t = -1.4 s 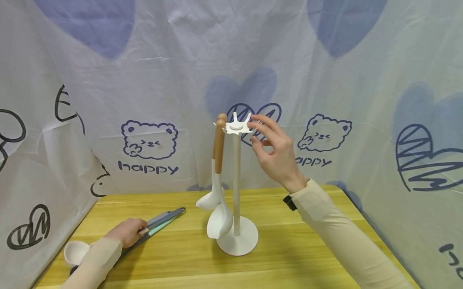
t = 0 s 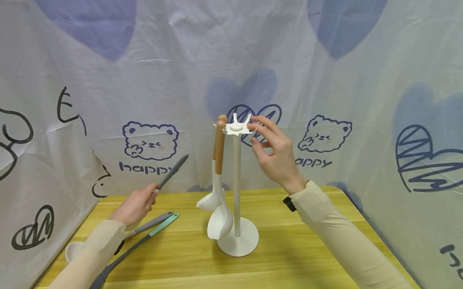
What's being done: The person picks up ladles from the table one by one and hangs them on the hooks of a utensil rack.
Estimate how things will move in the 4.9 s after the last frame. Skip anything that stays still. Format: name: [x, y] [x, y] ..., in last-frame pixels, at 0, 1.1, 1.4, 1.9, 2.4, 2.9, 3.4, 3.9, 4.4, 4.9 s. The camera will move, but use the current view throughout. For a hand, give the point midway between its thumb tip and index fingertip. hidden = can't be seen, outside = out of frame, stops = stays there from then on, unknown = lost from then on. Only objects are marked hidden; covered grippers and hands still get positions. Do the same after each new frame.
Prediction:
white ladle with dark gray handle: [161, 185] [191, 156] [193, 152] [199, 146] [209, 143] [212, 144] [225, 140] [226, 155] [228, 157] [228, 150]
left hand: [162, 191] [192, 159] [194, 155] [199, 148] [210, 146] [211, 145] [218, 152] [219, 160] [222, 169] [224, 163]

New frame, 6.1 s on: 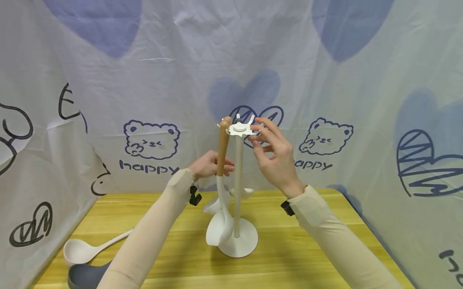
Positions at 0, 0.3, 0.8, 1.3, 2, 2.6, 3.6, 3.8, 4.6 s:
white ladle with blue-gray handle: [122, 237] [122, 237] [122, 237] [122, 237] [122, 237] [129, 232] [137, 217] [142, 207] [165, 190]
left hand: [232, 167] [222, 167] [198, 180] [173, 196] [142, 221] [130, 230] [138, 219] [143, 211] [164, 196]

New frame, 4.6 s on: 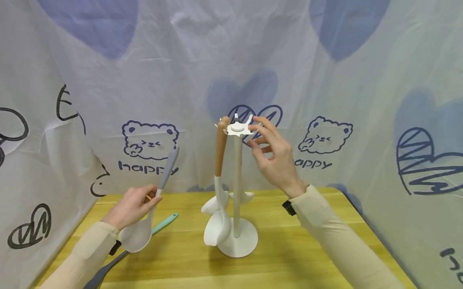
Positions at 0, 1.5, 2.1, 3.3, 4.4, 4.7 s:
white ladle with blue-gray handle: [158, 193] [173, 181] [175, 179] [198, 188] [207, 193] [210, 194]
left hand: [164, 196] [178, 174] [176, 168] [201, 177] [210, 181] [212, 182]

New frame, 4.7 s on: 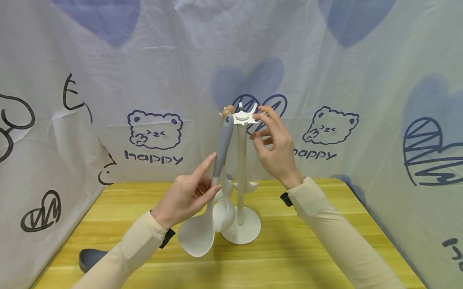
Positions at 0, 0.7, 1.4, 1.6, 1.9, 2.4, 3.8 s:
white ladle with blue-gray handle: [215, 183] [224, 185] [231, 187] [231, 186] [232, 184] [238, 184] [233, 184]
left hand: [217, 171] [225, 174] [230, 179] [230, 180] [232, 179] [236, 179] [205, 197]

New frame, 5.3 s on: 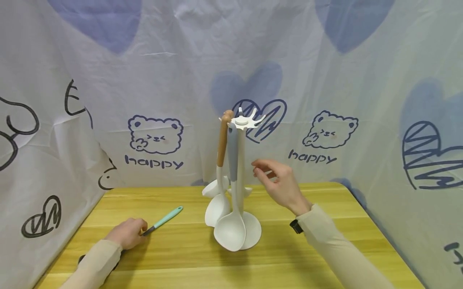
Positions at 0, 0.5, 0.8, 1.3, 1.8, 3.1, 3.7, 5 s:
dark ladle with mint handle: [148, 231] [149, 231] [148, 232] [147, 232] hidden [175, 188] [197, 187] [251, 186]
right hand: [251, 168] [250, 175] [252, 180] [249, 184] [248, 184] [239, 183] [228, 180] [247, 154]

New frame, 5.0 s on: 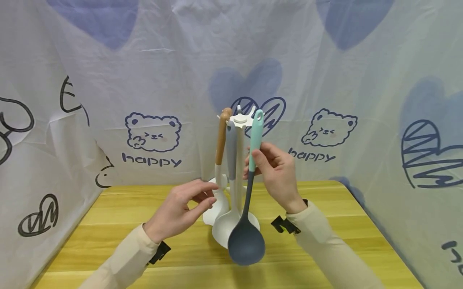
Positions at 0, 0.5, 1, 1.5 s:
dark ladle with mint handle: [250, 186] [262, 180] [259, 183] [257, 183]
left hand: [217, 193] [212, 184] [212, 160] [214, 144]

